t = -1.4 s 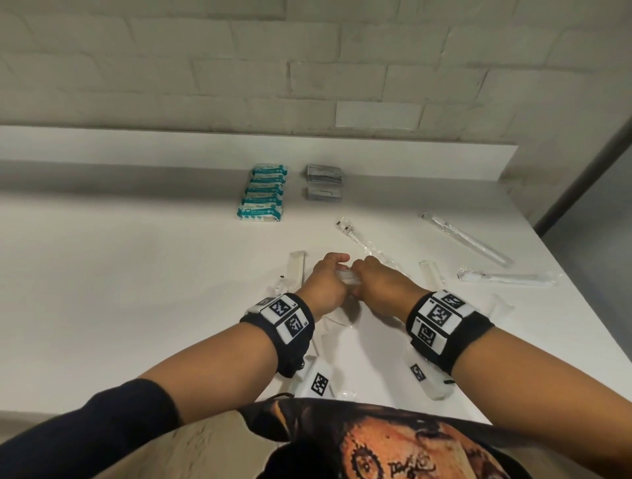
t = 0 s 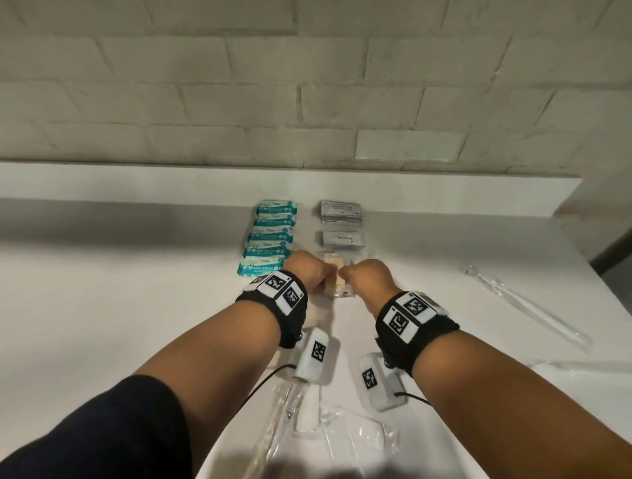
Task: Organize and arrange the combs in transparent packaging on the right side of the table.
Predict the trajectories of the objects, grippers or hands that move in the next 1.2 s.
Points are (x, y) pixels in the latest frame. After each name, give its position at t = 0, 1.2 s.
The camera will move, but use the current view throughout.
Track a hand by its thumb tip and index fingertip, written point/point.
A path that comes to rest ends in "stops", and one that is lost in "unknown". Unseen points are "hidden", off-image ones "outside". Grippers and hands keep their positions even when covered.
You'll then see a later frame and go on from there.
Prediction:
clear packet of cotton swabs: (339, 274) (334, 299)
left hand: (338, 271)/(330, 283) (297, 415)/(293, 369)
right hand: (341, 271)/(348, 279) (366, 444)/(350, 373)

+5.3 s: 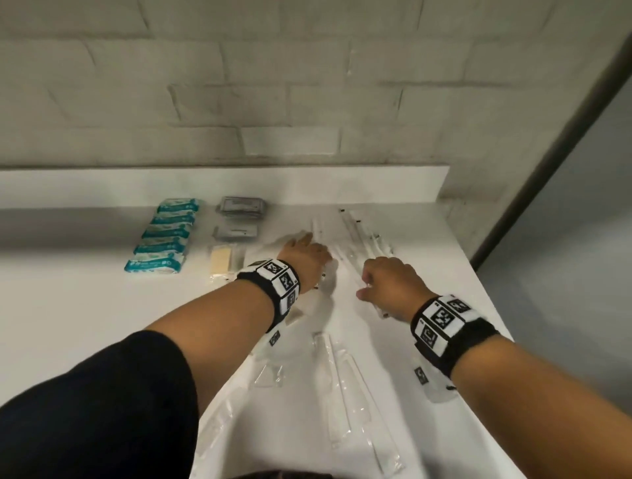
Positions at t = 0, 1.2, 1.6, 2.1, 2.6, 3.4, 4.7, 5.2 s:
wrapped white toothbrush: (318, 247) (312, 255) (295, 229) (290, 220) (289, 222) stops
wrapped white toothbrush: (355, 272) (343, 299) (323, 249) (310, 228) (305, 224) stops
wrapped white toothbrush: (351, 232) (351, 232) (351, 232) (351, 232) (351, 232) (343, 224) (315, 224) (315, 224)
wrapped white toothbrush: (366, 240) (366, 240) (366, 240) (366, 240) (366, 240) (366, 240) (340, 239) (333, 239)
left hand: (320, 274)/(330, 253) (305, 294)/(311, 273) (309, 262)/(292, 240) (310, 245)/(304, 235) (293, 249)/(295, 232) (309, 262)/(305, 230) (318, 255)/(322, 236) (322, 252)/(324, 231)
right hand: (359, 290)/(367, 281) (349, 299)/(344, 289) (327, 255)/(323, 246) (316, 245)/(314, 240) (314, 248)/(312, 242) (348, 238)/(345, 242) (342, 228)/(352, 222) (336, 228)/(330, 223)

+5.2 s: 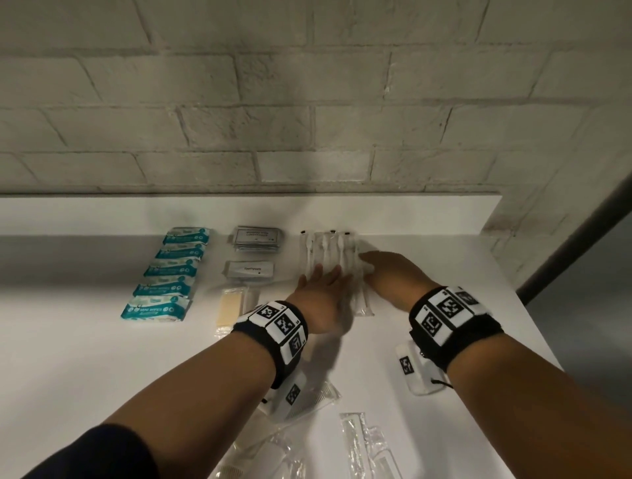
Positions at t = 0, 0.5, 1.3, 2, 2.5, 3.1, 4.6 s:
wrapped white toothbrush: (357, 274) (349, 261) stops
wrapped white toothbrush: hidden (422, 299) (398, 284) (365, 272) (369, 270) (363, 255) (363, 255)
white comb in clear wrapper: (311, 405) (311, 405) (311, 405) (311, 405) (311, 405) (305, 413) (224, 470)
white comb in clear wrapper: (259, 459) (259, 459) (259, 459) (259, 459) (259, 459) (259, 459) outside
white comb in clear wrapper: (354, 445) (354, 445) (354, 445) (354, 445) (354, 445) (371, 467) (301, 457)
white comb in clear wrapper: (380, 454) (380, 454) (380, 454) (380, 454) (380, 454) outside (310, 455)
left hand: (349, 303)/(351, 273) (362, 315)/(369, 285) (358, 317)/(369, 285) (362, 310)/(356, 268) (362, 305)/(356, 261) (305, 432)/(300, 389) outside/(204, 466)
right hand: (365, 270)/(357, 261) (422, 314)/(428, 314) (407, 286)/(391, 280) (361, 299)/(364, 259) (385, 277)/(377, 240) (383, 471)/(342, 461) outside

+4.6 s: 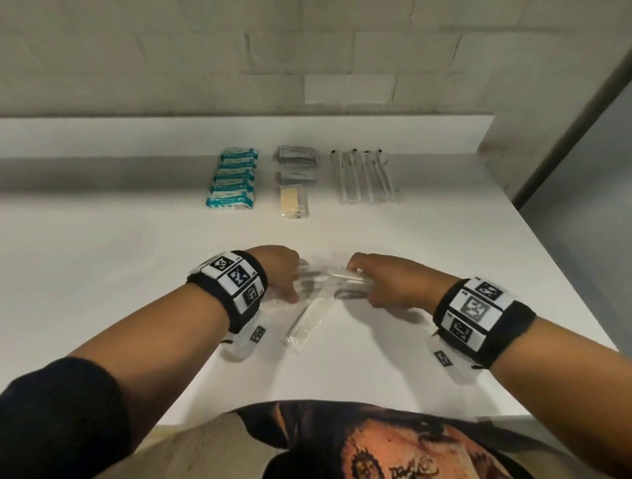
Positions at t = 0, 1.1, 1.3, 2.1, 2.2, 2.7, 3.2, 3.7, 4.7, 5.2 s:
white comb in clear wrapper: (308, 277) (382, 225) (415, 224) (428, 201) (415, 214) (404, 200) (401, 200) hidden hidden hidden
white comb in clear wrapper: (313, 314) (423, 208) (459, 204) (483, 185) (467, 203) (444, 192) (436, 189) (429, 179) hidden hidden
white comb in clear wrapper: (348, 281) (448, 242) (476, 259) (476, 259) (476, 259) (476, 259) (476, 259) (476, 259) (462, 189) (457, 178)
white comb in clear wrapper: (351, 287) (455, 251) (473, 270) stops
white comb in clear wrapper: (354, 293) (460, 262) (453, 271) stops
left hand: (300, 299)/(292, 279) (407, 226)/(406, 220) (446, 221)/(451, 217) (449, 177)/(438, 180) (437, 183)/(420, 171) (434, 210)/(419, 192) (425, 201)/(412, 182) (426, 200)/(411, 187) (450, 198)/(436, 181) (446, 200)/(435, 182)
right hand: (375, 297)/(352, 276) (450, 250)/(458, 242) (485, 185)/(479, 190) (501, 177)/(507, 177) (490, 193)/(494, 195) (453, 208)/(438, 180) (442, 198)/(429, 176) (442, 210)/(440, 201) (478, 195)/(467, 180) (462, 196)/(453, 176)

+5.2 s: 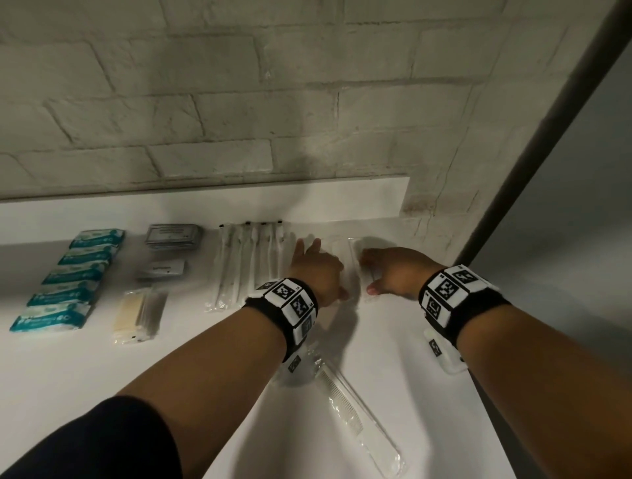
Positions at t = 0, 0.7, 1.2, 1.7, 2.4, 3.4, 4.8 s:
white comb in clear wrapper: (359, 269) (363, 255) stops
white comb in clear wrapper: (362, 417) (367, 421) (384, 329) (391, 279) (380, 268) (390, 271) (390, 271)
white comb in clear wrapper: (346, 408) (346, 408) (346, 408) (346, 408) (346, 408) (419, 280) (411, 270)
left hand: (350, 294)/(342, 264) (349, 294)/(340, 265) (351, 295)/(342, 263) (375, 292)/(361, 264) (371, 296)/(360, 267) (367, 278)/(361, 264) (391, 288)/(377, 251)
right hand: (369, 290)/(361, 258) (309, 375)/(337, 363) (362, 301)/(374, 302) (398, 291)/(387, 262) (377, 275)/(380, 262) (417, 273)/(418, 261) (410, 274)/(399, 243)

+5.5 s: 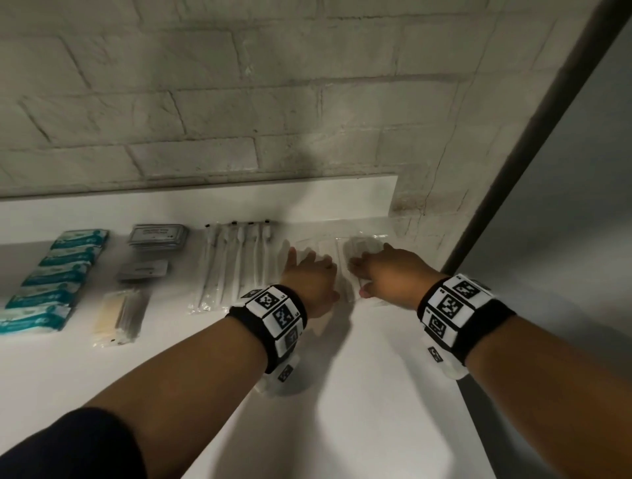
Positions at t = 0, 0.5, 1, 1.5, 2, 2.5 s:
white comb in clear wrapper: (352, 267) (334, 267) (343, 262) (360, 255) stops
white comb in clear wrapper: (375, 259) (370, 250) (370, 248) (378, 257) (390, 268) (390, 264)
left hand: (340, 292)/(334, 262) (316, 295)/(308, 259) (331, 296)/(329, 263) (348, 300)/(348, 270) (379, 307)/(377, 278) (381, 311)/(374, 273)
right hand: (360, 290)/(353, 267) (332, 297)/(324, 271) (351, 286)/(345, 263) (377, 280)/(364, 263) (406, 275)/(392, 263) (411, 280)/(392, 252)

